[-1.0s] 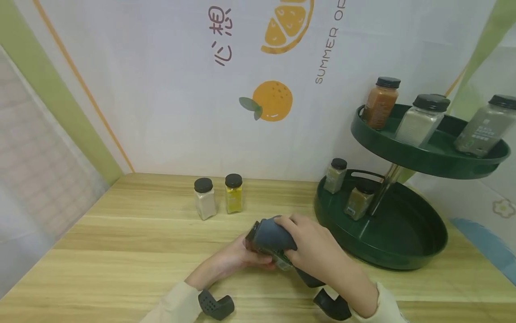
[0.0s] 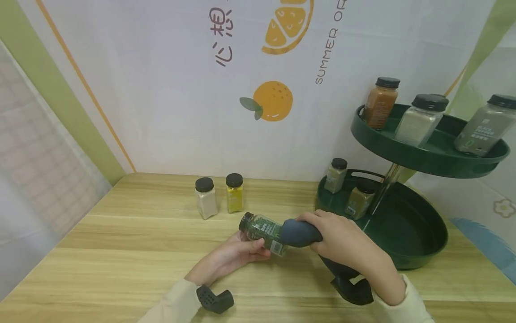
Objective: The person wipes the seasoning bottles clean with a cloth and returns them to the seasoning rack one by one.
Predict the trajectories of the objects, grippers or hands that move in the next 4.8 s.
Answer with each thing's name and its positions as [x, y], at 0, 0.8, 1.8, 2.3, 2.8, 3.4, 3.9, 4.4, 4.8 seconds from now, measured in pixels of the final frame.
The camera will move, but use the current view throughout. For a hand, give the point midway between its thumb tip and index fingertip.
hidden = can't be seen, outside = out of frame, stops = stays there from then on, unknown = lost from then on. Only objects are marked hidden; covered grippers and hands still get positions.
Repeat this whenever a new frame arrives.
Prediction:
glass jar of green herbs with black lid: [264, 232] [261, 229] [261, 235] [262, 233] [263, 236] [268, 249] [265, 235] [262, 227] [270, 241]
dark blue-grey cloth: [303, 234] [302, 237] [283, 237] [302, 238] [298, 223] [278, 235] [289, 236] [302, 242] [290, 229]
left hand: [262, 237] [256, 225] [261, 238] [258, 232] [260, 228] [263, 239] [258, 226] [251, 217] [260, 228]
right hand: [300, 234] [300, 235] [283, 236] [305, 234] [296, 222] [276, 234] [289, 235] [301, 238] [289, 227]

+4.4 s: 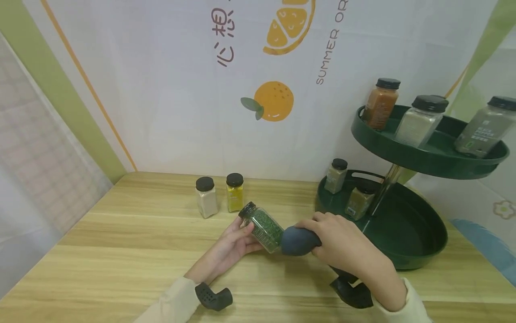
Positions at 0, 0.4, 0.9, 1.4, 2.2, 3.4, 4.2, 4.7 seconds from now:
glass jar of green herbs with black lid: [262, 227] [270, 240] [269, 240] [264, 228] [270, 244] [264, 230] [271, 245] [257, 222]
dark blue-grey cloth: [302, 241] [290, 229] [290, 234] [296, 242] [284, 232] [307, 239] [279, 230] [288, 233]
left hand: [251, 217] [260, 227] [260, 226] [252, 217] [262, 231] [253, 218] [261, 228] [246, 211]
right hand: [301, 237] [289, 227] [288, 234] [297, 242] [283, 230] [308, 238] [277, 229] [285, 234]

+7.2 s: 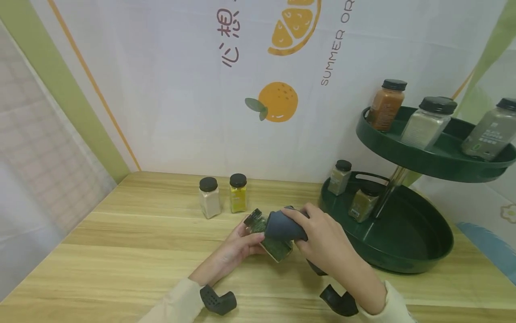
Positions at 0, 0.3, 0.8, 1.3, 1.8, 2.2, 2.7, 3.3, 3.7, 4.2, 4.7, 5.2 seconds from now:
glass jar of green herbs with black lid: [267, 235] [266, 234] [264, 232] [266, 233] [270, 241] [267, 235] [265, 225] [260, 231] [267, 239] [263, 231] [255, 217] [257, 218]
dark blue-grey cloth: [287, 227] [289, 231] [296, 242] [301, 221] [286, 226] [289, 232] [308, 244] [293, 225] [284, 227] [284, 233] [291, 238] [290, 233]
left hand: [259, 226] [258, 223] [256, 221] [257, 220] [264, 226] [259, 222] [254, 219] [256, 221] [263, 228] [258, 221] [244, 212] [248, 215]
right hand: [286, 226] [289, 230] [299, 239] [301, 221] [286, 226] [290, 232] [308, 238] [291, 223] [282, 225] [283, 233] [291, 239] [291, 234]

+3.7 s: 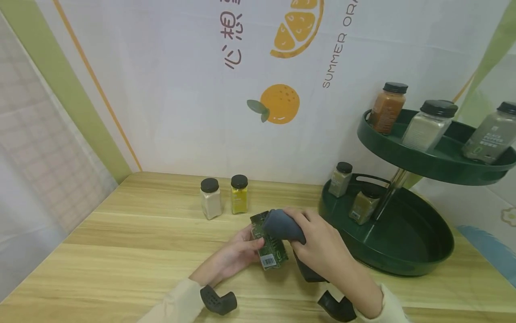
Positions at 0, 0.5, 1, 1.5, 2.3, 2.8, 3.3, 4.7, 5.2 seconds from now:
glass jar of green herbs with black lid: [268, 240] [265, 232] [256, 218] [258, 219] [266, 232] [253, 222] [258, 222] [257, 223] [255, 228]
dark blue-grey cloth: [285, 228] [286, 234] [292, 239] [292, 235] [291, 222] [288, 223] [298, 216] [293, 232] [285, 226]
left hand: [264, 229] [259, 222] [245, 213] [250, 216] [255, 227] [246, 216] [248, 220] [246, 218] [250, 223]
right hand: [284, 226] [285, 234] [292, 241] [292, 235] [290, 220] [287, 224] [296, 217] [294, 232] [284, 224]

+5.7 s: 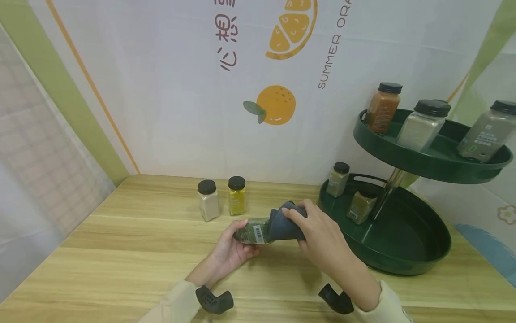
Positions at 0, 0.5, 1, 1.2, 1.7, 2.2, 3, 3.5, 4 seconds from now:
glass jar of green herbs with black lid: [255, 231] [258, 231] [255, 232] [255, 232] [258, 231] [256, 233] [259, 233] [265, 234] [251, 232]
dark blue-grey cloth: [286, 225] [301, 215] [285, 228] [288, 226] [298, 231] [287, 227] [289, 232] [295, 233] [302, 235]
left hand: [246, 225] [248, 223] [248, 225] [248, 225] [248, 224] [250, 226] [253, 228] [258, 228] [242, 225]
right hand: [285, 224] [301, 216] [282, 227] [286, 226] [299, 229] [287, 223] [288, 231] [292, 233] [303, 234]

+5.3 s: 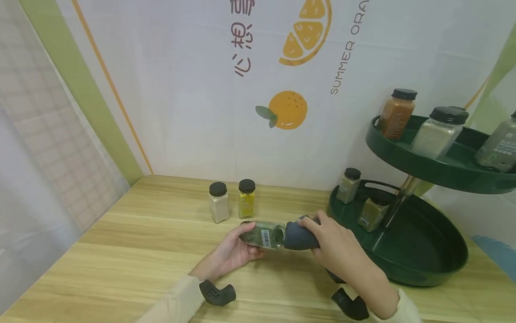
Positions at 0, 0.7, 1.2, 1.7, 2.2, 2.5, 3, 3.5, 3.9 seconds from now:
glass jar of green herbs with black lid: [263, 235] [267, 236] [255, 222] [256, 223] [255, 230] [254, 226] [262, 227] [261, 231] [258, 225]
dark blue-grey cloth: [302, 236] [308, 221] [289, 236] [297, 225] [281, 238] [285, 239] [306, 221] [293, 232] [291, 238]
left hand: [255, 227] [258, 230] [244, 217] [245, 219] [252, 227] [246, 223] [253, 226] [250, 232] [246, 227]
right hand: [301, 237] [306, 221] [288, 239] [297, 226] [281, 236] [286, 240] [306, 222] [291, 232] [288, 239]

